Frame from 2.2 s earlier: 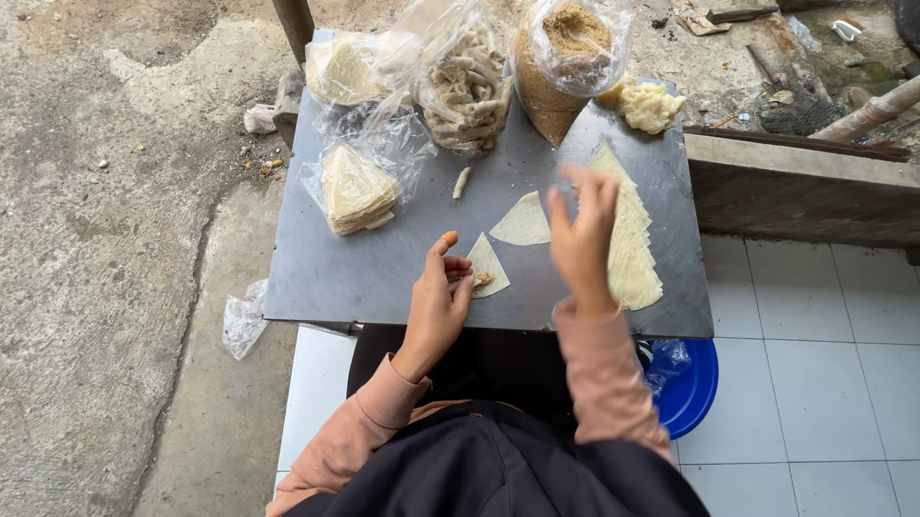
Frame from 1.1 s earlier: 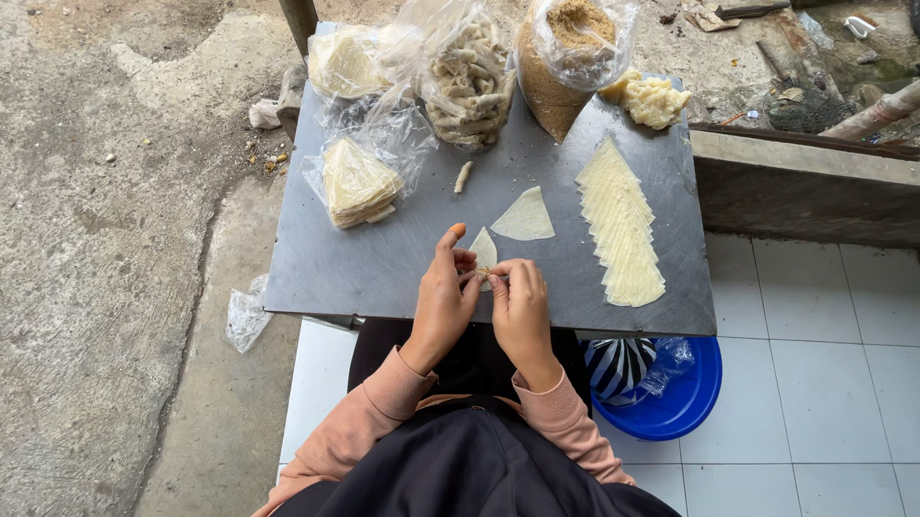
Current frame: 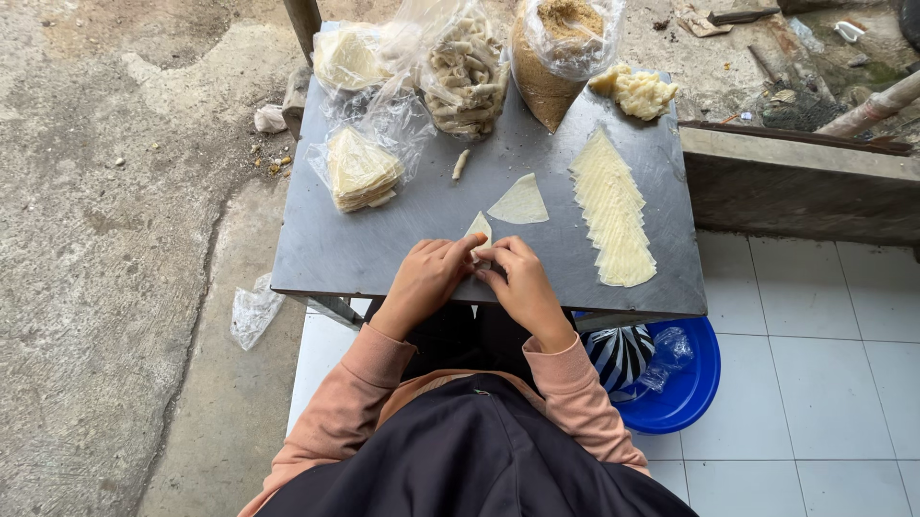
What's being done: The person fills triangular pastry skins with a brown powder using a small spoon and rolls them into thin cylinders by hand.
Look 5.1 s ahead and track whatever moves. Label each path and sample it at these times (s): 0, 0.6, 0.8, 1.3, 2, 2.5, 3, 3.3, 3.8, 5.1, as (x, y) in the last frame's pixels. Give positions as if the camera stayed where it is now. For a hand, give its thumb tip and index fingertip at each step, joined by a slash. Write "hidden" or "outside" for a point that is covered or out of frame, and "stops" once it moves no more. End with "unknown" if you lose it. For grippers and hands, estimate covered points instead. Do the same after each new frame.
triangular pastry skin: (479, 238) (481, 238) (478, 237) (476, 234) (480, 230) (485, 244) (481, 232) (484, 226) (440, 166) (439, 173)
triangular pastry skin: (520, 203) (520, 203) (520, 203) (520, 203) (520, 203) (520, 203) (520, 203) (520, 203) (520, 203) (538, 210)
small clear plastic spoon: hidden hidden hidden hidden hidden hidden hidden hidden (602, 61) (601, 13)
left hand: (471, 265)/(482, 234) (481, 255)/(467, 221) (478, 252)/(476, 221) (477, 247)/(465, 231) (475, 239)/(466, 220) (479, 252)/(480, 237) (469, 212)/(450, 169) (484, 213)/(474, 176) (445, 163)/(431, 137) (530, 191)/(524, 145)
right hand: (478, 272)/(478, 252) (480, 254)/(489, 248) (482, 256)/(493, 247) (484, 244)/(490, 242) (483, 237)/(490, 234) (491, 253)/(494, 248) (479, 213)/(495, 197) (508, 177)/(524, 174) (598, 70)/(622, 51) (610, 1)/(604, 5)

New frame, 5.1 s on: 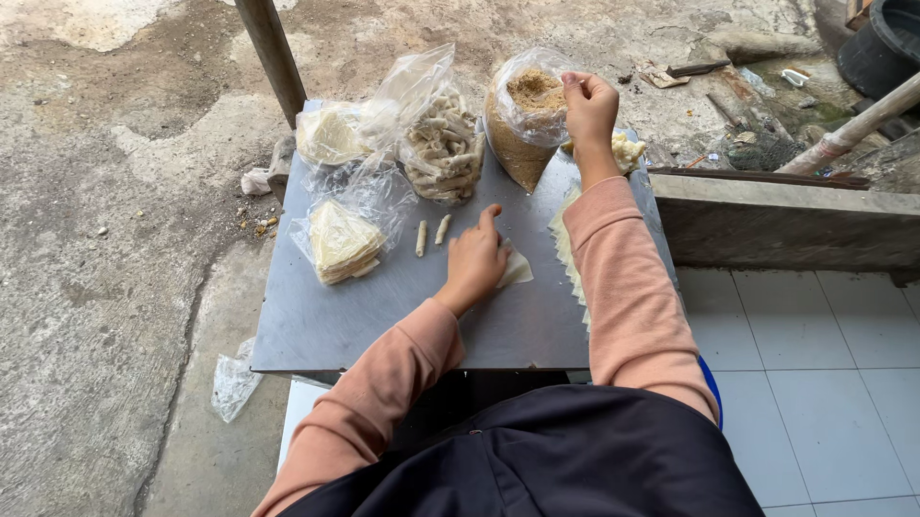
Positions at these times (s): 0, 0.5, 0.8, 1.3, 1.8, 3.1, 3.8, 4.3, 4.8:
triangular pastry skin: (515, 269) (506, 261) (506, 261) (506, 261) (502, 264) (500, 262) (502, 258) (502, 256) (502, 249)
small clear plastic spoon: (558, 86) (554, 81) (552, 93) (585, 110) (529, 258) (582, 175) hidden hidden hidden
left hand: (506, 250)/(497, 208) (490, 254)/(482, 213) (476, 267)/(486, 231) (483, 264)/(481, 232) (478, 267)/(462, 230) (477, 260)/(469, 225) (487, 265)/(484, 225) (486, 267)/(490, 229) (487, 273)/(496, 236)
right hand: (565, 76)/(560, 78) (574, 73)/(562, 78) (589, 77)/(566, 87) (633, 109)/(610, 111) (567, 246)/(548, 249) (627, 177)/(607, 175) (529, 254)/(538, 247) (516, 272)/(522, 266) (506, 270)/(505, 255)

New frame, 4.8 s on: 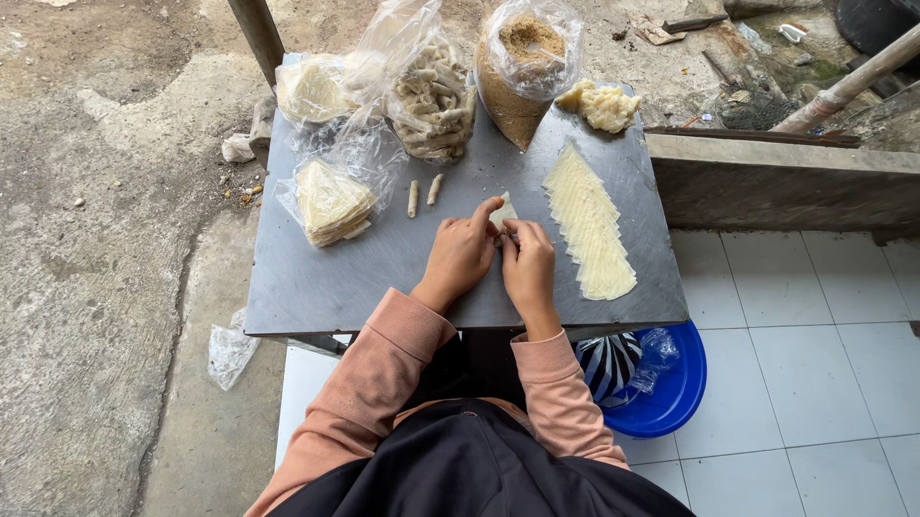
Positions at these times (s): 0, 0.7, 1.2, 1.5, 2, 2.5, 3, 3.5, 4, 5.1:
left hand: (489, 239)/(498, 201) (485, 240)/(498, 197) (490, 235)/(493, 196) (495, 247)/(499, 205) (502, 236)/(484, 197) (497, 229)/(499, 207) (499, 225)/(501, 203) (503, 218)/(501, 198) (501, 211)/(481, 177) (475, 207)/(464, 177)
right hand: (508, 236)/(507, 221) (509, 236)/(503, 223) (501, 244)/(499, 230) (502, 241)/(501, 236) (498, 235)/(508, 228) (506, 234)/(507, 230) (510, 228)/(515, 225) (509, 222)/(515, 218) (507, 210)/(524, 200) (596, 274)/(600, 274)

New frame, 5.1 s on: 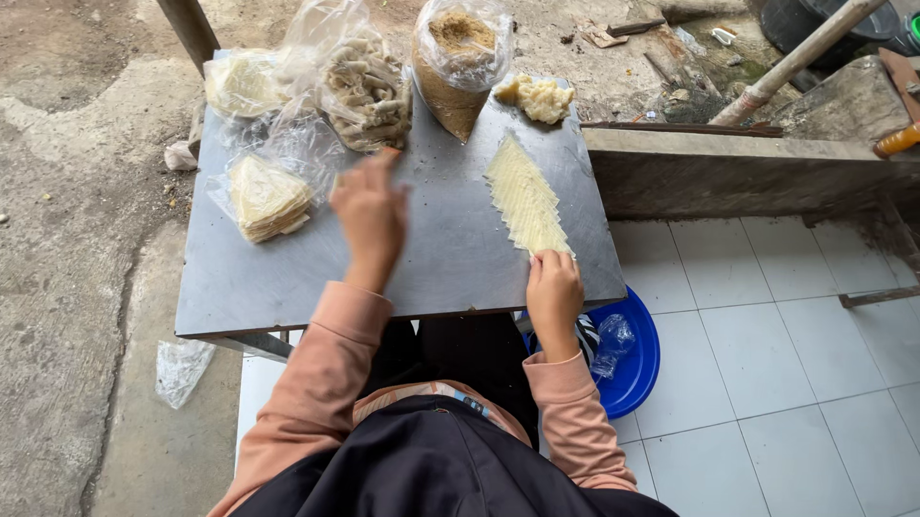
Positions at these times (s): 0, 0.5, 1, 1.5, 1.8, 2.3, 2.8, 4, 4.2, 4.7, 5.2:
small stack of pastry skins: (551, 248) (576, 237) (453, 195) (443, 211) stops
small clear plastic spoon: hidden hidden hidden (496, 70) (477, 39) (482, 39) (510, 41) (467, 227) (473, 227) (483, 47) hidden
left hand: (412, 192)/(398, 161) (520, 249)/(535, 226) (408, 219)/(405, 195) (426, 232)/(412, 195) (426, 229)/(417, 197) (421, 219)/(415, 190) (418, 221)/(407, 192) (420, 225)/(406, 194) (422, 221)/(409, 194) (430, 226)/(420, 194) (434, 229)/(424, 196)
right hand: (533, 259)/(537, 258) (590, 227)/(584, 228) (438, 210)/(441, 211) (487, 80)/(500, 68) (475, 35)/(478, 34) (504, 21)/(493, 29) (545, 42)/(533, 41) (495, 230)/(486, 226) (500, 228)/(492, 223) (500, 39)/(529, 24) (468, 235)/(475, 227)

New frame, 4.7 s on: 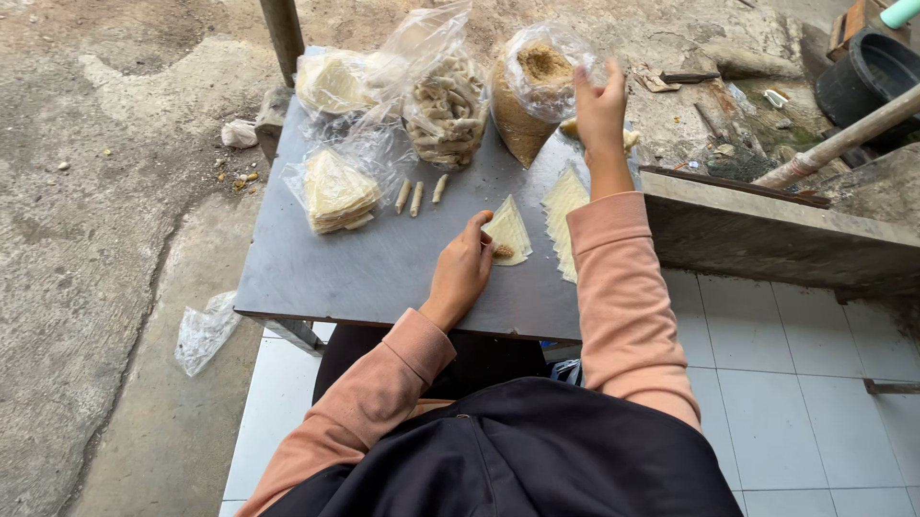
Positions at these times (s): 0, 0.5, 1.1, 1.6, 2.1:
left hand: (490, 245)/(486, 213) (492, 249)/(488, 216) (492, 248)/(488, 214) (481, 255)/(501, 222) (488, 258)/(502, 231)
right hand: (584, 72)/(612, 60) (524, 258)/(532, 251) (503, 250)/(506, 241) (500, 255)/(496, 243) (498, 253)/(495, 244)

